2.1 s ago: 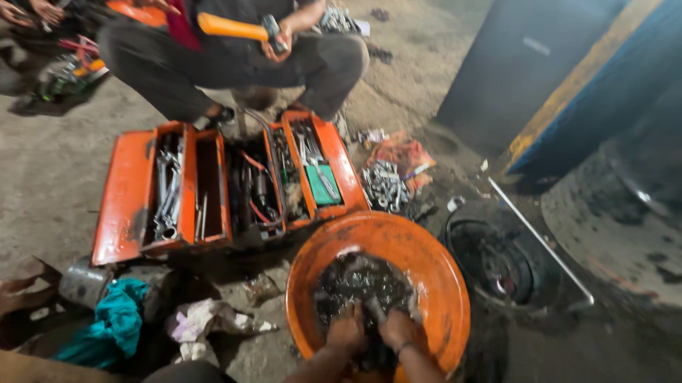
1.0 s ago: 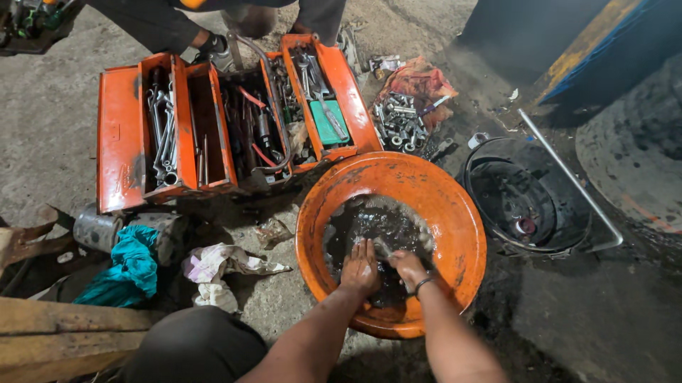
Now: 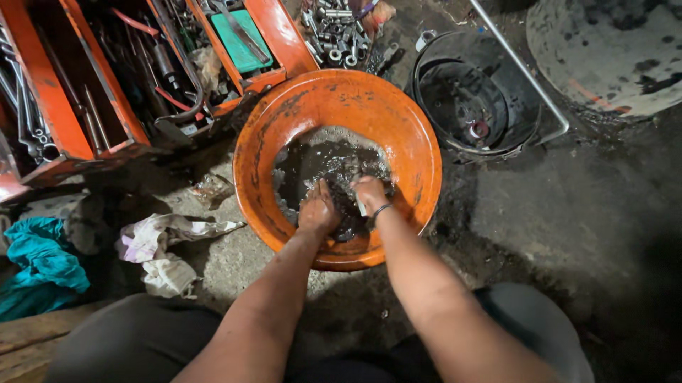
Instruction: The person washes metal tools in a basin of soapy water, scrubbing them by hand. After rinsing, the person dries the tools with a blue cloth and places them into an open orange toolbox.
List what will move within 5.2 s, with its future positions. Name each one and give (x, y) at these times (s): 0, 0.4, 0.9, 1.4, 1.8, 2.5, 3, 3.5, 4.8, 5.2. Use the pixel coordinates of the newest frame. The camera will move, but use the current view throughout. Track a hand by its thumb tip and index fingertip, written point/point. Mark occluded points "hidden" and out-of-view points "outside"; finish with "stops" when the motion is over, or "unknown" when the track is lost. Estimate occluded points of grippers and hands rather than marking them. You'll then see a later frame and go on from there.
dark gray scrubbing rag: (357, 183) (349, 178) (347, 159) (366, 163) (357, 173) (350, 190) (374, 164) (361, 170) (350, 171) (353, 168)
left hand: (330, 205)/(319, 178) (335, 196)/(321, 170) (333, 191)/(316, 161) (341, 194)/(322, 169) (345, 200)/(333, 173) (338, 177)/(325, 175) (340, 178)/(323, 174) (351, 189)/(322, 166) (347, 195)/(322, 170) (350, 196)/(323, 171)
right hand: (349, 183)/(352, 184) (344, 184)/(346, 183) (349, 171)/(354, 169) (360, 170)/(359, 173) (354, 179)/(354, 172) (351, 194)/(342, 192) (371, 179)/(373, 176) (365, 183)/(369, 182) (358, 179)/(365, 180) (360, 176)/(366, 181)

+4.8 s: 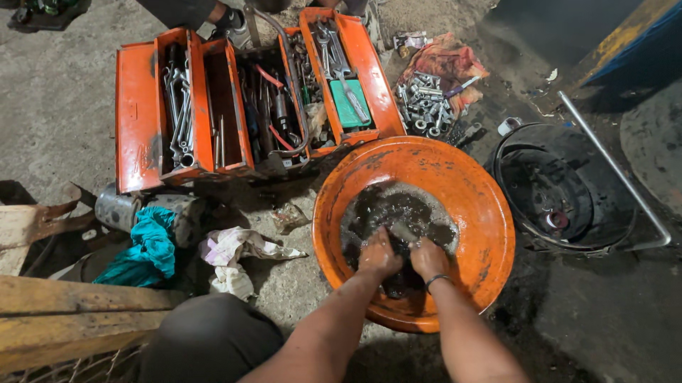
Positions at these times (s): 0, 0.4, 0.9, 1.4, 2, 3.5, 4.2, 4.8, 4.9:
dark gray scrubbing rag: (404, 234) (407, 232) (407, 237) (399, 244) (400, 238) (419, 240) (414, 255) (412, 253) (411, 247)
left hand: (397, 257)/(377, 226) (399, 258)/(378, 227) (398, 260)/(379, 228) (396, 263)/(377, 229) (394, 261)/(378, 232) (394, 268)/(383, 246) (391, 269)/(385, 246) (393, 277)/(387, 248) (394, 277)/(388, 248)
right hand: (410, 243)/(416, 246) (412, 241)/(417, 247) (408, 247)/(418, 252) (413, 256)/(412, 253) (404, 247)/(409, 250) (415, 258)/(417, 255) (416, 266)/(413, 258) stops

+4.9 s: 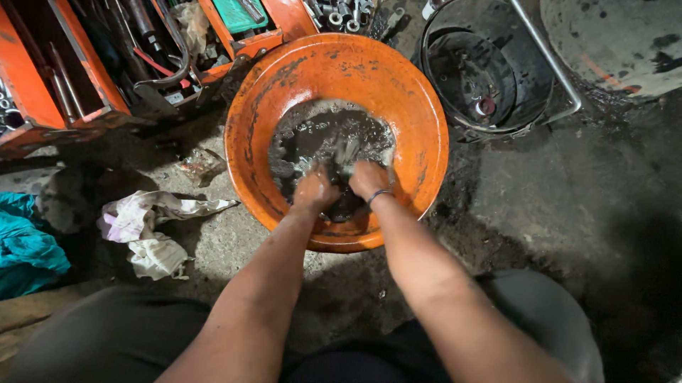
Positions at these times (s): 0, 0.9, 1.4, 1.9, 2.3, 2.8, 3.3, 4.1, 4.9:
short metal socket tool: hidden hidden (333, 173) (324, 162) (317, 152) (325, 106) (319, 102) (320, 101) (328, 102)
dark gray scrubbing rag: (347, 154) (350, 160) (341, 158) (354, 155) (321, 134) (338, 115) stops
left hand: (334, 189)/(323, 161) (335, 187)/(320, 162) (332, 185)/(321, 163) (330, 183)/(318, 162) (312, 135)/(316, 136) (319, 118)/(319, 113) (325, 96)/(323, 98) (315, 86)/(320, 82) (326, 92)/(325, 94)
right hand: (354, 172)/(355, 167) (353, 176)/(351, 172) (349, 173)/(347, 170) (354, 175)/(352, 170) (329, 169)/(323, 158) (352, 116)/(357, 104) (340, 117)/(339, 116) (322, 124)/(319, 116) (325, 124)/(320, 120)

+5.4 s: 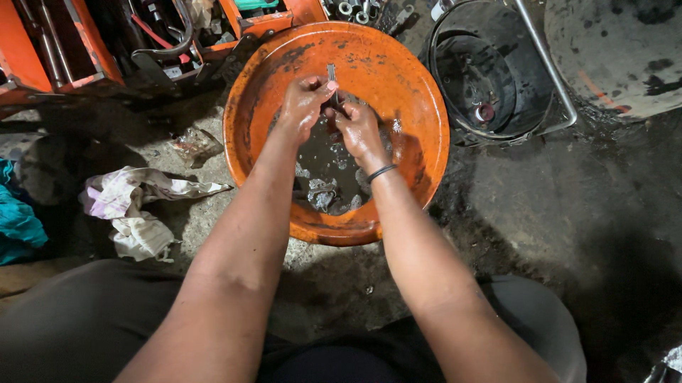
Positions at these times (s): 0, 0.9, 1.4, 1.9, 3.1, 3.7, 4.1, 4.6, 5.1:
short metal socket tool: (332, 84) (333, 86) (337, 88) (334, 89) (354, 76) outside hidden hidden hidden
left hand: (333, 85)/(333, 89) (336, 92)/(334, 92) (336, 99)/(335, 96) (337, 102)/(333, 97) (341, 121)/(323, 109) (327, 150)/(324, 130) (325, 155)/(321, 135) (328, 170)/(322, 133) (325, 198)/(312, 191)
right hand: (329, 112)/(330, 117) (335, 113)/(331, 117) (336, 113)/(330, 113) (341, 122)/(339, 118) (364, 89)/(363, 92) outside/(381, 0) outside/(377, 1) (356, 172)/(354, 143) (348, 214)/(346, 214)

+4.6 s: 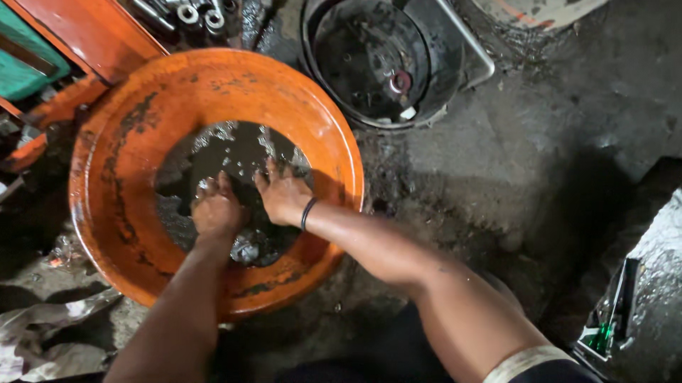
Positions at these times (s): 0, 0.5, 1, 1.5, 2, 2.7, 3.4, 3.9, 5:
long L-shaped metal wrench: (448, 13) (448, 13) (448, 13) (448, 13) outside (183, 94) (176, 101) (164, 77) (128, 79)
dark gray scrubbing rag: hidden hidden hidden hidden hidden (243, 167) (184, 100) hidden (44, 35)
left hand: (245, 207)/(220, 170) (258, 232)/(242, 229) (276, 200)/(251, 181) (277, 211)/(262, 179) (258, 202)/(254, 170) (226, 149)/(241, 152) (209, 88)/(208, 100) outside (56, 2)/(47, 2)
right hand: (274, 201)/(258, 170) (283, 248)/(284, 244) (278, 180)/(280, 175) (453, 40)/(481, 21) (426, 34)/(437, 36) (261, 170)/(274, 168) (252, 211)/(265, 209) (248, 239)/(259, 237) (208, 202)/(233, 211)

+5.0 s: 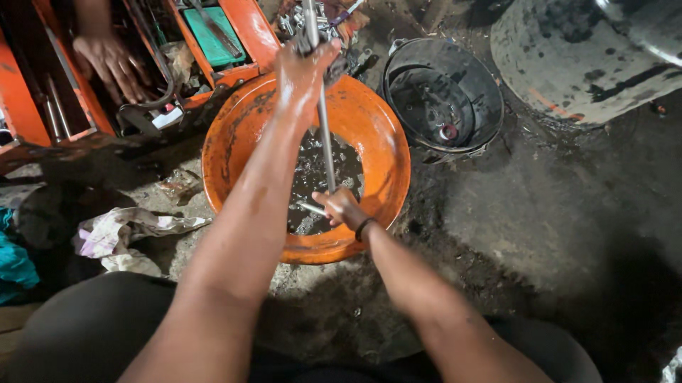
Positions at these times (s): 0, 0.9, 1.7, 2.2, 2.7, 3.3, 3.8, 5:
long L-shaped metal wrench: (320, 96) (348, 72) (322, 88) (321, 78) (314, 82) (317, 92) (281, 121) (343, 99)
dark gray scrubbing rag: (323, 55) (350, 145) (352, 166) (354, 178) (341, 181) (346, 188) (333, 204) (338, 223)
left hand: (340, 43)/(331, 44) (361, 136)/(353, 139) (346, 80)/(341, 99) (353, 41)/(354, 73) (352, 78)/(336, 103) (344, 101)/(332, 119) (328, 181)/(328, 185) (345, 142)/(333, 150)
right hand: (314, 193)/(326, 209) (348, 154)/(343, 149) (325, 174)/(334, 148) (327, 198)/(344, 182) (360, 162)/(362, 163) (352, 196)/(359, 185) (334, 211)/(335, 205) (340, 231)/(339, 221)

